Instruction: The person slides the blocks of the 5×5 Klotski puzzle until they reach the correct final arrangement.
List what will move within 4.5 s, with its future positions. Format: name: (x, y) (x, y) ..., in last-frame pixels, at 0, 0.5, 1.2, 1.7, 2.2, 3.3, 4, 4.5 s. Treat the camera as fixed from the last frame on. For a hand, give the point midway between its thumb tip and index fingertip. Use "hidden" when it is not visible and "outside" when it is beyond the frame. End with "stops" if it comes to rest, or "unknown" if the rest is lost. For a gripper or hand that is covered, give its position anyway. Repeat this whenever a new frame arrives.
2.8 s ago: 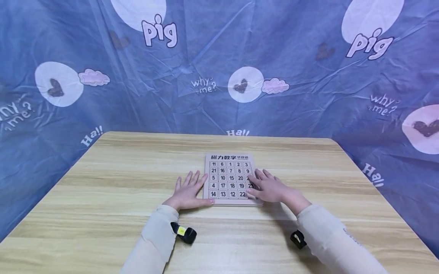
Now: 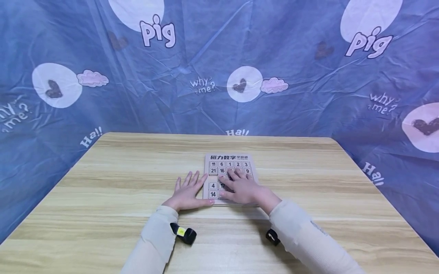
number 14 tile: (213, 194) (213, 194) (213, 186) stops
number 13 tile: (223, 194) (223, 194) (223, 194) (223, 194) (223, 194) (213, 194) stops
number 12 tile: (232, 194) (232, 194) (232, 194) (232, 194) (232, 194) (223, 194) stops
number 22 tile: (242, 194) (242, 194) (242, 194) (242, 194) (242, 194) (232, 195) stops
number 23 tile: hidden hidden hidden hidden (252, 194) (242, 195) stops
right hand: (222, 187) (217, 205) (217, 196) (227, 195) (255, 199) (250, 204) (253, 182) (253, 188)

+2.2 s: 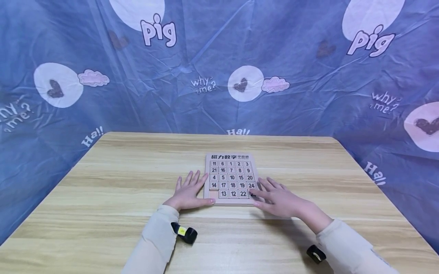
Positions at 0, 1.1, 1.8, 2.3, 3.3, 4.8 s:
number 13 tile: (224, 194) (214, 194) stops
number 12 tile: (233, 194) (224, 194) stops
number 22 tile: (243, 194) (233, 194) stops
number 23 tile: (253, 194) (243, 194) stops
right hand: (257, 198) (251, 203) (254, 181) (254, 188) (241, 187) unknown

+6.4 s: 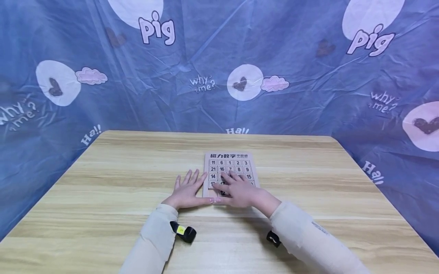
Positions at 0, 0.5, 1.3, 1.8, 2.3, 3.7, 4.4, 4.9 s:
number 12 tile: (222, 193) (222, 193) (215, 193) stops
number 22 tile: (232, 193) (232, 193) (224, 193) stops
number 23 tile: hidden (242, 193) (234, 193) stops
right hand: (218, 194) (251, 199) (249, 203) (247, 203) (253, 183) (233, 183) unknown

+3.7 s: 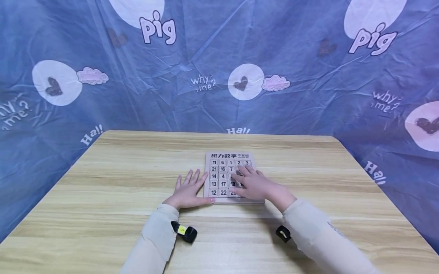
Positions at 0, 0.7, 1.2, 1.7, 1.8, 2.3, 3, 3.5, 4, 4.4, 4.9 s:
number 14 tile: (214, 176) hidden hidden hidden hidden (223, 177) stops
number 22 tile: (224, 193) (224, 193) (224, 193) (224, 193) (224, 193) (224, 193) (224, 193) (224, 193) (224, 193) (224, 193) (214, 193)
number 23 tile: (233, 193) (233, 193) (233, 193) (233, 193) (233, 193) (233, 193) (233, 193) (233, 193) (233, 193) (233, 193) (224, 193)
number 24 tile: (243, 193) (243, 193) (243, 193) (243, 193) (243, 193) (243, 193) (243, 193) (243, 193) (243, 193) (243, 193) (233, 193)
number 20 tile: hidden hidden hidden hidden hidden hidden hidden hidden hidden (253, 193) (243, 193)

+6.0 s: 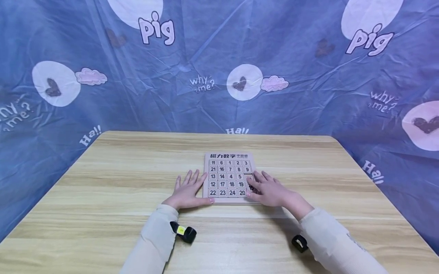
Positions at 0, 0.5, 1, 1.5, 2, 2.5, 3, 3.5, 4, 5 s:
number 14 tile: (222, 177) (222, 177) (222, 177) (222, 176) (227, 176) (231, 176) stops
number 13 tile: (213, 177) (213, 177) (213, 177) (214, 177) (218, 176) (222, 176) stops

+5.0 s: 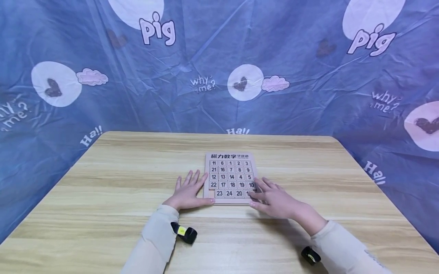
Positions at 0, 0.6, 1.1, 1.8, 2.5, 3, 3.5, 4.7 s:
number 12 tile: (213, 177) (213, 177) (213, 177) (213, 177) (213, 177) (214, 177) hidden (223, 177)
right hand: (254, 201) (248, 196) (253, 183) unknown

